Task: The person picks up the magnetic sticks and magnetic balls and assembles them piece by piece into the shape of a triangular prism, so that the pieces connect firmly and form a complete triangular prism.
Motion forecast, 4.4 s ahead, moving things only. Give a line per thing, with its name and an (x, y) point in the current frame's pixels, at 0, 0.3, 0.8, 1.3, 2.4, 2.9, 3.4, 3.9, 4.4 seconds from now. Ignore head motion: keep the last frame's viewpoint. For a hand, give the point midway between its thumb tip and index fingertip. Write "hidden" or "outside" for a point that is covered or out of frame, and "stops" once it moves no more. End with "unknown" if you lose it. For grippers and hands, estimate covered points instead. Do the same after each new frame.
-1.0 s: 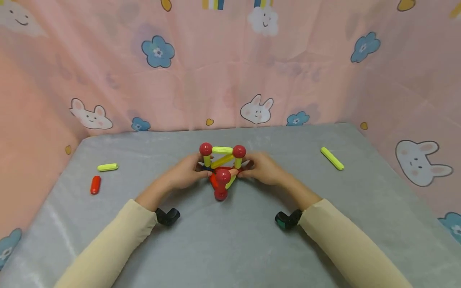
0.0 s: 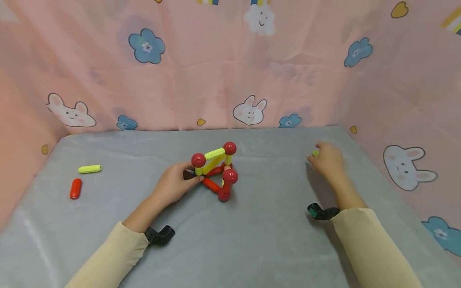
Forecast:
magnetic stick-and-ball prism frame: (218, 169) (227, 172) (225, 171) (227, 170) (228, 170) (230, 173) stops
long yellow-green magnetic stick: (321, 162) (320, 162) (234, 188) (223, 180) (223, 180) (229, 182) stops
left hand: (209, 174) (219, 183) (222, 184) (219, 186) stops

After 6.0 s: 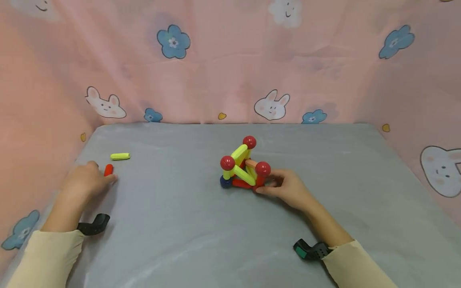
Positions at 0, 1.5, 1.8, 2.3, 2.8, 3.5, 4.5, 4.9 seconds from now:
magnetic stick-and-ball prism frame: (244, 166) (253, 171) (253, 171) (245, 168) stops
short yellow-green magnetic stick: (120, 156) (120, 156) (120, 156) (120, 156) (142, 153) (240, 142) (267, 151) (266, 155)

